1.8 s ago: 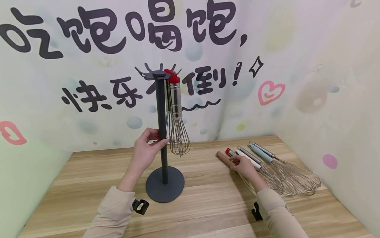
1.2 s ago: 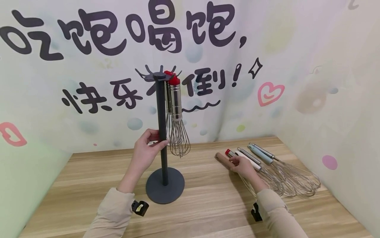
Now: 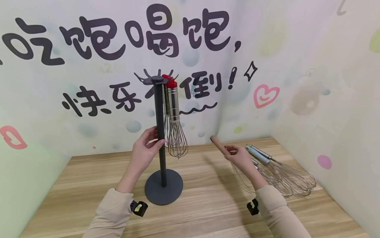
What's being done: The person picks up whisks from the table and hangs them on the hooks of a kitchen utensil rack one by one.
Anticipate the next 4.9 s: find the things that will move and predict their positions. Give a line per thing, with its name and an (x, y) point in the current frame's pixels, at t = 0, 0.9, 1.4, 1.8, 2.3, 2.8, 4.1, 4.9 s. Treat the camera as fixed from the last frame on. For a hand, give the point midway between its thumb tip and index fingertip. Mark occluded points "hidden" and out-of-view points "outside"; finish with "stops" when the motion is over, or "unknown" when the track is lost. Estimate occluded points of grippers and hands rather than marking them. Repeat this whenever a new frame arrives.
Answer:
wooden-handled whisk: (231, 161) (224, 154) (220, 151) (216, 147) (215, 145) (214, 141) (212, 126) (208, 114)
right hand: (224, 151) (218, 142) (214, 139) (211, 136) (210, 134) (209, 131) (208, 115) (204, 104)

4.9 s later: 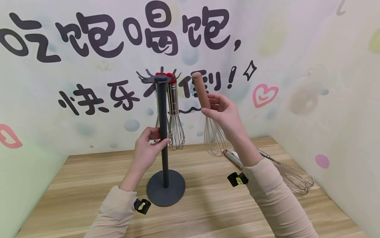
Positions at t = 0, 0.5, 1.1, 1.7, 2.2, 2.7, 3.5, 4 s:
wooden-handled whisk: (207, 114) (204, 110) (199, 107) (195, 109) (192, 111) (191, 111) stops
right hand: (203, 103) (198, 99) (193, 97) (190, 100) (187, 101) (186, 102) (188, 103) (194, 105)

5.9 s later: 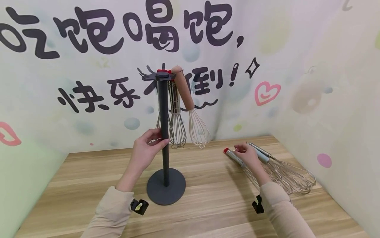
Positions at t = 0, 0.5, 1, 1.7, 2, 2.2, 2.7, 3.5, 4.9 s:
right hand: (233, 149) (237, 154) (240, 157) (238, 159) (238, 159) (238, 160) (237, 160) (237, 161) (235, 153)

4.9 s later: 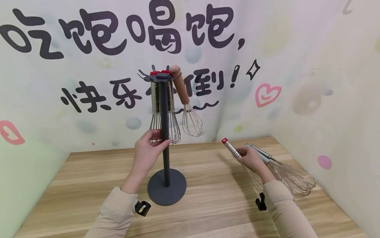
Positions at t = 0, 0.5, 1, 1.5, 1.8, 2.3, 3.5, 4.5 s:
steel whisk with red cap: (242, 162) (238, 153) (233, 144) (227, 136) (224, 132) (218, 127) (210, 113) (208, 110)
left hand: (167, 137) (166, 133) (166, 129) (166, 129) (166, 129) (166, 129) (171, 128) (171, 129)
right hand: (235, 154) (232, 144) (228, 133) (223, 126) (220, 122) (215, 117) (205, 104) (201, 100)

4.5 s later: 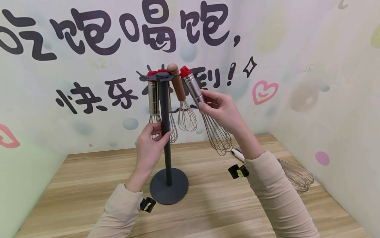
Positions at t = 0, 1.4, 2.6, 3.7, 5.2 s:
steel whisk with red cap: (204, 109) (195, 115) (182, 118) (183, 121) (175, 116)
left hand: (167, 129) (167, 130) (168, 130) (157, 119) (142, 77)
right hand: (197, 99) (191, 105) (179, 113) (181, 115) (224, 131)

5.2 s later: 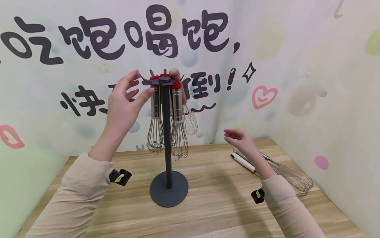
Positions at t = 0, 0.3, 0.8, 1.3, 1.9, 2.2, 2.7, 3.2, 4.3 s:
left hand: (146, 81) (148, 78) (150, 78) (150, 79) (151, 81) (152, 81) (154, 82) (156, 82) (152, 80)
right hand: (224, 134) (232, 140) (240, 150) (244, 160) (247, 164) (247, 165) (245, 166) (243, 166) (239, 161)

